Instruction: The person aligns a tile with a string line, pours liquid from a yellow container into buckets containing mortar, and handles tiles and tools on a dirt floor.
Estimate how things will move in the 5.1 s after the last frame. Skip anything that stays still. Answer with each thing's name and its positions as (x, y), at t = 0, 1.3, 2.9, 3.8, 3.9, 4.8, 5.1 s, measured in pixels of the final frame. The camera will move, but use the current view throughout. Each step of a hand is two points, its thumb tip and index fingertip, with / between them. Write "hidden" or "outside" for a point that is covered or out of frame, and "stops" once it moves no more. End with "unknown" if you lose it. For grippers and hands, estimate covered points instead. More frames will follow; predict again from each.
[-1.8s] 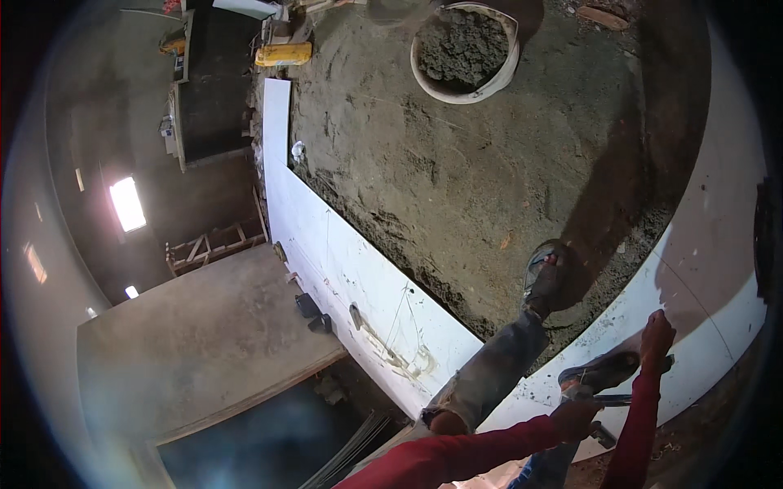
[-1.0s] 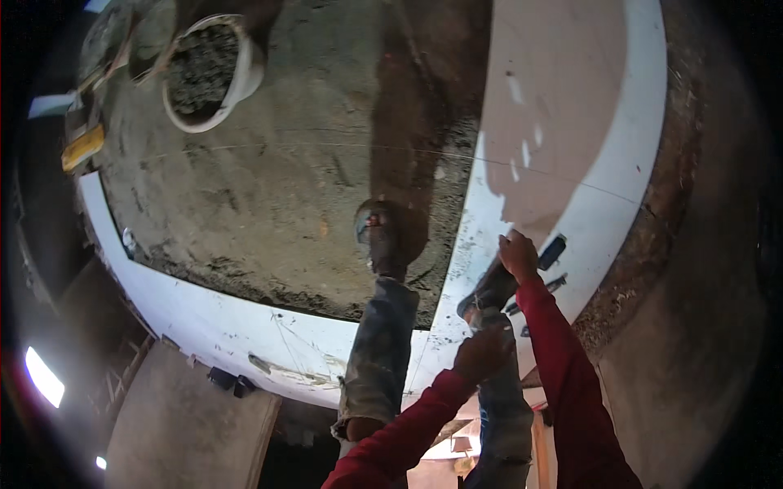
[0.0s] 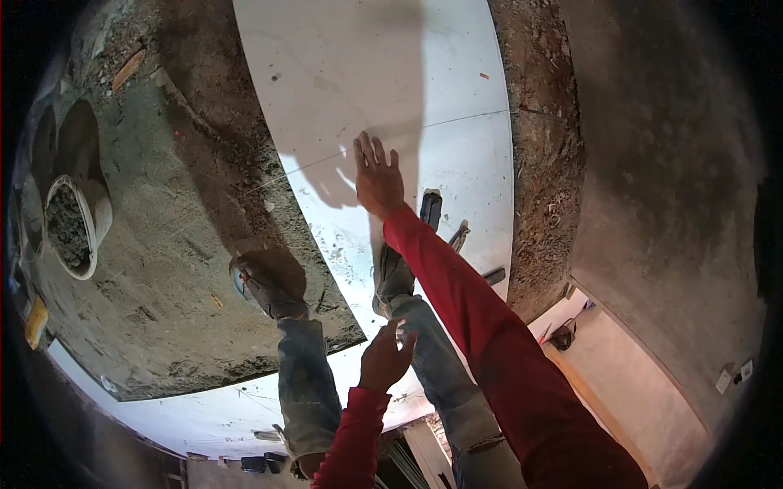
left hand: (413, 335)/(402, 323) (373, 350)/(358, 336) unknown
right hand: (361, 175)/(362, 143) (415, 328)/(418, 307) (186, 407)/(189, 382) unknown

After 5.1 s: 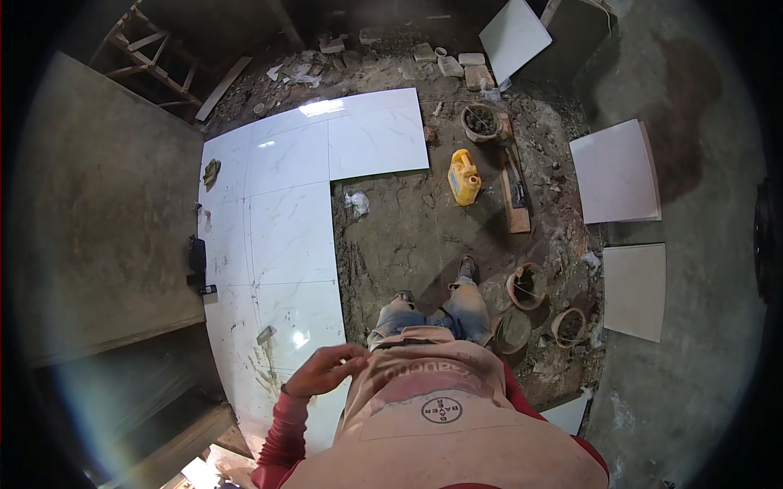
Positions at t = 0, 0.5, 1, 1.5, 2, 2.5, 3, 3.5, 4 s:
yellow plastic jerrycan: (464, 178) (464, 178) (464, 178) (464, 178) (464, 178) (458, 179) (502, 193) (543, 290) (501, 369)
left hand: (366, 379)/(374, 371) (447, 354)/(453, 347) (471, 332)/(477, 320) (478, 216)/(470, 220) (449, 174)/(450, 169) (438, 172)/(447, 166) (480, 198)/(486, 197) (521, 288)/(516, 276) (511, 331)/(509, 329)
right hand: (489, 350)/(488, 352) (544, 272)/(542, 273) (541, 260)/(538, 265) (553, 297)/(550, 300) (528, 298)/(524, 304) (502, 295)/(495, 305) (501, 252)/(498, 258) (512, 270)/(519, 287) (496, 369)/(487, 368)

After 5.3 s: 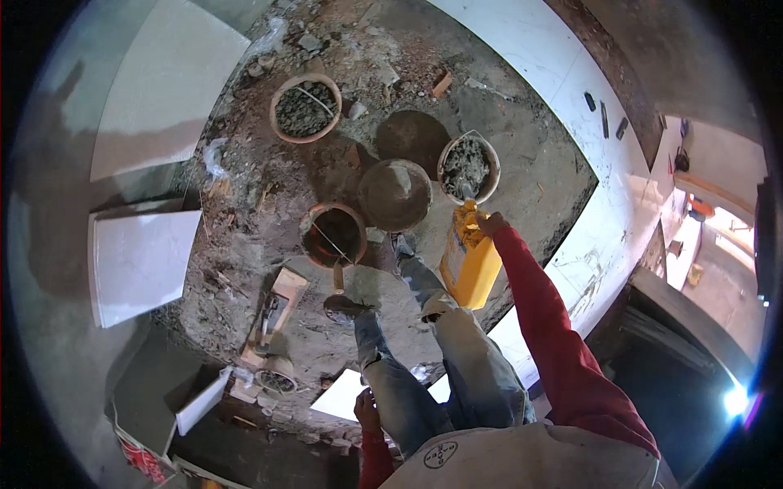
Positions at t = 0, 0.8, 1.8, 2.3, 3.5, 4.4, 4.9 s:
yellow plastic jerrycan: (471, 258) (417, 177) (365, 161) (265, 334) (279, 381) (289, 366) (400, 287)
left hand: (366, 393)/(369, 389) (400, 394)/(402, 389) (391, 393)/(392, 386) (390, 399)/(393, 391) (413, 371)/(416, 363) (389, 405)/(392, 400) (370, 400)/(367, 396)
right hand: (474, 215)/(492, 221) (372, 142)/(386, 130) (333, 138)/(356, 123) (250, 339)/(253, 324) (269, 397)/(263, 387) (304, 366)/(305, 354) (401, 289)/(403, 277)

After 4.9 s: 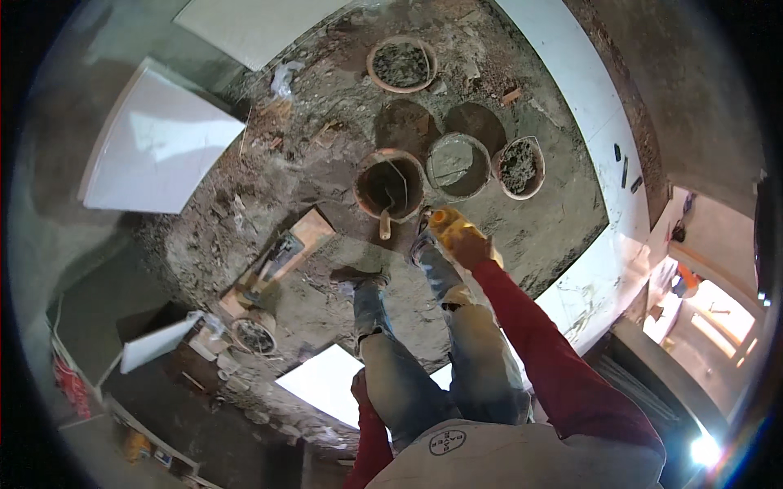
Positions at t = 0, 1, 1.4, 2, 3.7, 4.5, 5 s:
yellow plastic jerrycan: (460, 237) (486, 247) (486, 242) (491, 246) (501, 102) (489, 104) (489, 104)
left hand: (370, 374)/(367, 370) (372, 360)/(371, 357) (374, 363)/(373, 360) (382, 363)/(381, 361) (380, 383)/(376, 380) (370, 392)/(370, 390) (401, 391)/(400, 389)
right hand: (452, 246)/(453, 237) (480, 212)/(487, 216) (479, 209)/(486, 214) (485, 211)/(492, 218) (501, 109)/(507, 102) (500, 144)/(507, 136) (481, 136)/(494, 125)

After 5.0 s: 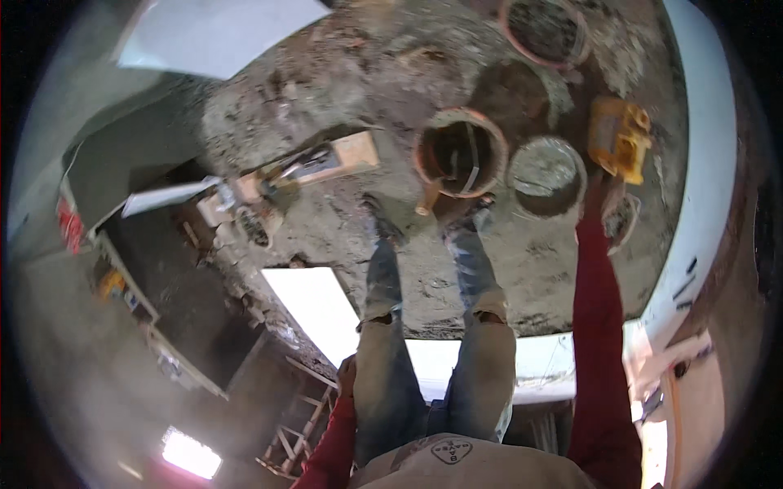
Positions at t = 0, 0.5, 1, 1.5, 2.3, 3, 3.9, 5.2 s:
left hand: (356, 356)/(357, 351) (376, 322)/(374, 309) (346, 309)/(344, 289) (318, 347)/(321, 332) (301, 326)/(305, 316) (319, 298)/(322, 294) (312, 295)/(316, 297) (241, 334)/(241, 328)
right hand: (604, 175)/(624, 175) (483, 319)/(494, 299) (467, 266)/(489, 264) (302, 281)/(305, 262) (304, 299)/(311, 283) (329, 296)/(332, 276) (293, 310)/(307, 300) (229, 287)/(224, 263)

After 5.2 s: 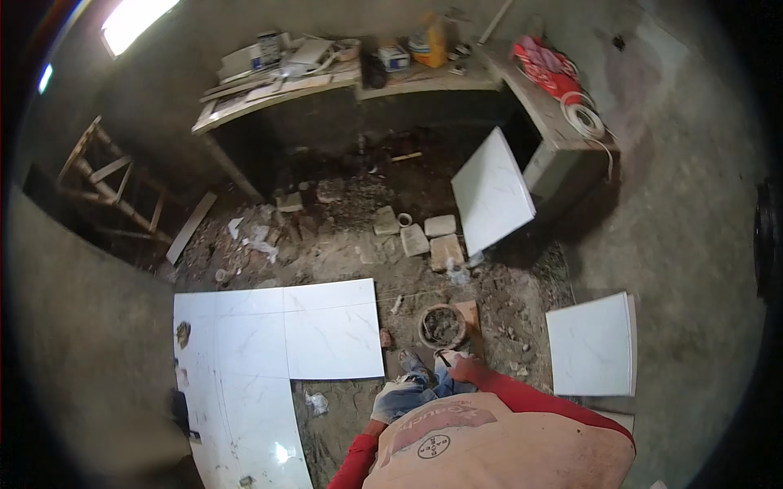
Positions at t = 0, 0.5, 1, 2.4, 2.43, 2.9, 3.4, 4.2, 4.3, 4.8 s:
left hand: (413, 396)/(412, 388) (403, 401)/(401, 394) (410, 397)/(406, 393) (416, 409)/(409, 410) (418, 411)/(411, 412) (444, 436)/(443, 436) outside outside outside outside
right hand: (446, 371)/(459, 355) (406, 333)/(410, 327) (432, 359)/(434, 352) (420, 283)/(426, 282) (418, 282)/(423, 281) (395, 298)/(400, 300) (377, 396)/(378, 393) (326, 477)/(324, 472) outside outside

